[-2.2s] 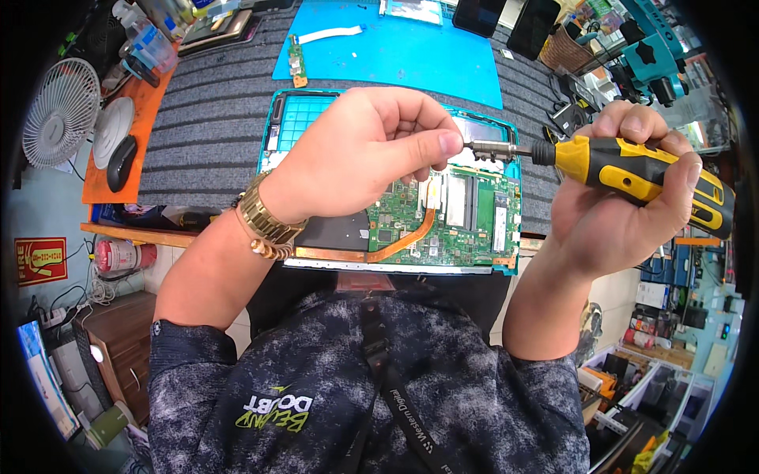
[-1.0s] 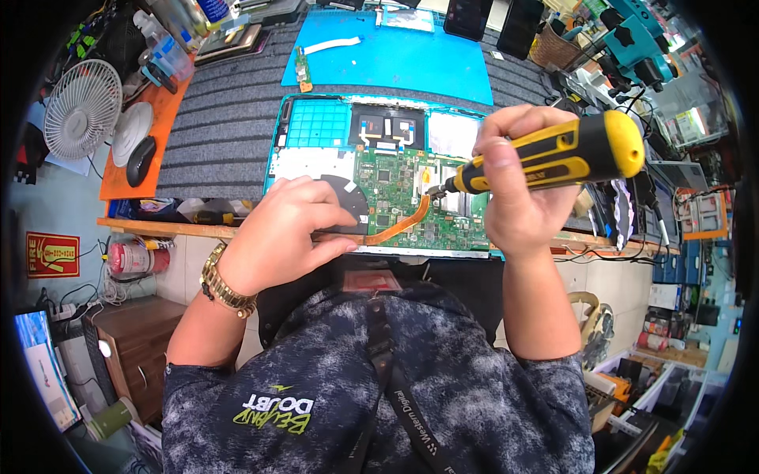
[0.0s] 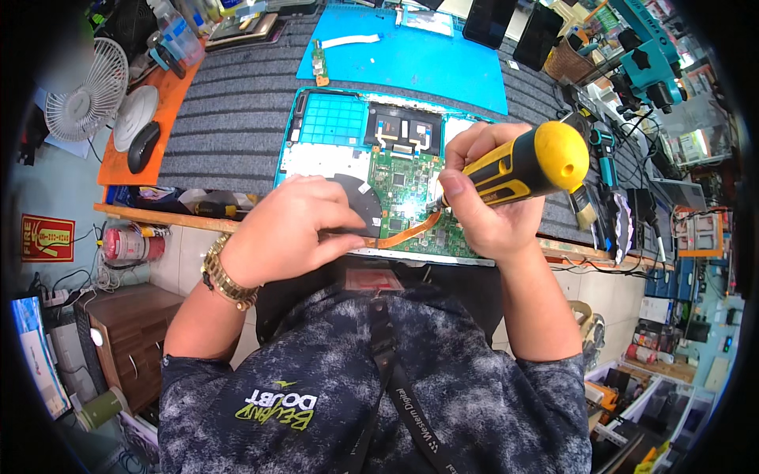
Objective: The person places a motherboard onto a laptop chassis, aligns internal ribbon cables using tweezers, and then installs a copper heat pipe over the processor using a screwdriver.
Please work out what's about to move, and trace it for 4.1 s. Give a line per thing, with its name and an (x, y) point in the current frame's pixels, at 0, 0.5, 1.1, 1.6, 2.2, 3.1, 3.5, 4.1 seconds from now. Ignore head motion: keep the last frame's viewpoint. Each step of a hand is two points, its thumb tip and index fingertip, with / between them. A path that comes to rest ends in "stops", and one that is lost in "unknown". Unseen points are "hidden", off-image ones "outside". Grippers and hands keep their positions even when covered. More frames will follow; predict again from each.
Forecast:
yellow and black electric screwdriver: (516, 169) (504, 182) (574, 180) (615, 167) (623, 184) (531, 114) (506, 106) (496, 91)
tiny screw: hidden hidden hidden hidden (447, 156) (442, 164) (437, 165) (435, 166)
left hand: (352, 246)/(358, 230) (358, 24)/(354, 20) (356, 19)/(352, 19) (410, 91)/(404, 101) (437, 152)/(444, 155) (394, 122)/(396, 117) (391, 123)/(395, 118) (386, 126)/(386, 122)
right hand: (429, 181)/(466, 157) (429, 191)/(456, 173) (519, 171)/(558, 150) (622, 149)/(619, 139) (656, 177)/(634, 144) (469, 98)/(495, 95) (448, 98)/(469, 96) (441, 89)/(462, 86)

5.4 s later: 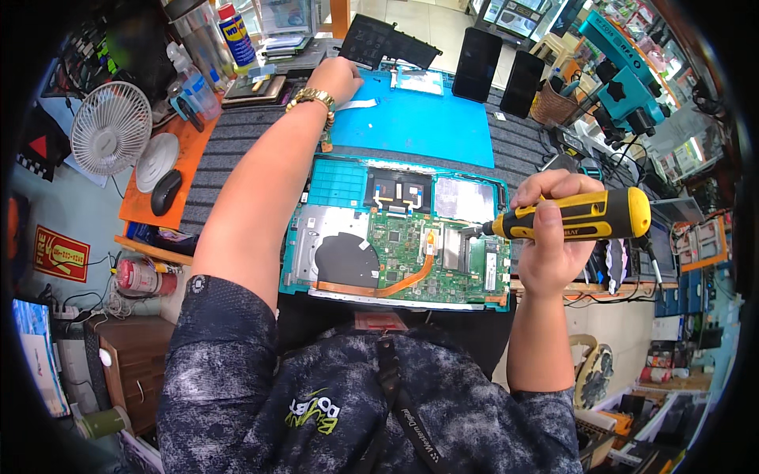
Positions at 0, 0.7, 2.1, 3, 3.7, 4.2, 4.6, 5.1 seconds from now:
yellow and black electric screwdriver: (563, 218) (574, 215) (587, 213) (536, 227) (509, 233) (504, 234) (505, 234) (550, 242)
tiny screw: hidden hidden (446, 186) (446, 261) (436, 266) hidden hidden hidden
left hand: (360, 83)/(355, 79) (359, 75)/(350, 73) (444, 169)/(438, 198) (407, 270)/(412, 224) (406, 279)/(416, 220) (407, 279)/(415, 221) (410, 278)/(418, 221) (359, 96)/(352, 87)
right hand: (539, 202)/(557, 184) (539, 200)/(568, 183) (598, 191)/(610, 177) (479, 225)/(512, 203) (439, 239)/(470, 220) (438, 238)/(465, 220) (440, 243)/(469, 218) (508, 237)/(542, 215)

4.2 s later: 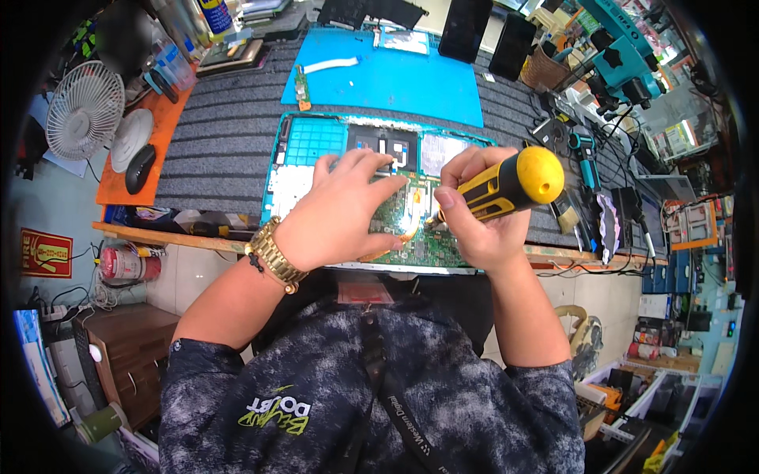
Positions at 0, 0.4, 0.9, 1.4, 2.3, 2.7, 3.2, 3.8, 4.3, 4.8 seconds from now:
yellow and black electric screwdriver: (498, 191) (499, 192) (549, 200) (584, 200) (587, 204) (584, 200) (558, 189) (460, 184) (452, 184) (444, 195)
tiny screw: hidden hidden hidden hidden (421, 180) (423, 180) (410, 213) hidden hidden hidden
left hand: (393, 243)/(400, 181) (396, 243)/(403, 181) (340, 57)/(333, 49) (348, 46)/(344, 48) (412, 178)/(417, 178) (414, 177)/(419, 182) (377, 159)/(391, 161) (329, 132)/(349, 131) (335, 95)/(335, 95) (344, 44)/(343, 39)
right hand: (426, 194)/(456, 175) (428, 202)/(460, 174) (503, 193)/(539, 172) (547, 185)/(575, 171) (600, 188)/(602, 165) (607, 186)/(600, 161) (513, 162)/(550, 145) (382, 194)/(416, 176) (372, 199)/(401, 180) (369, 215)/(393, 189)

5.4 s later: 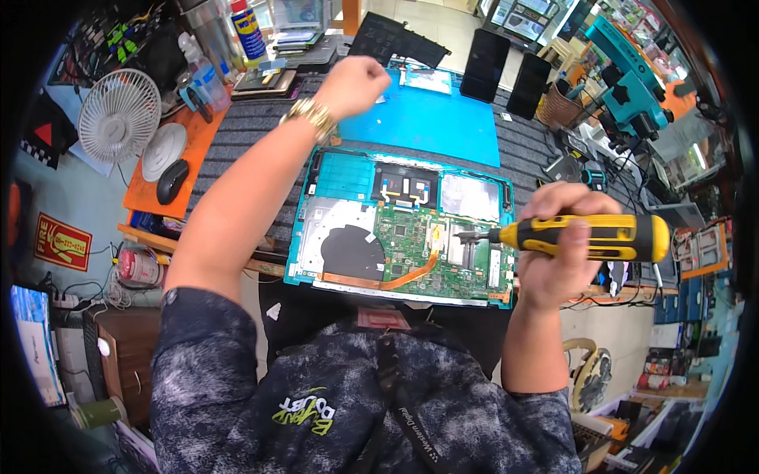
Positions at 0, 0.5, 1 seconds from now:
yellow and black electric screwdriver: (579, 237) (599, 272) (599, 279)
left hand: (388, 82)/(380, 83) (437, 225)/(444, 232) (436, 231)/(447, 238)
right hand: (574, 224)/(583, 203) (621, 269)/(619, 227) (618, 278)/(621, 234)

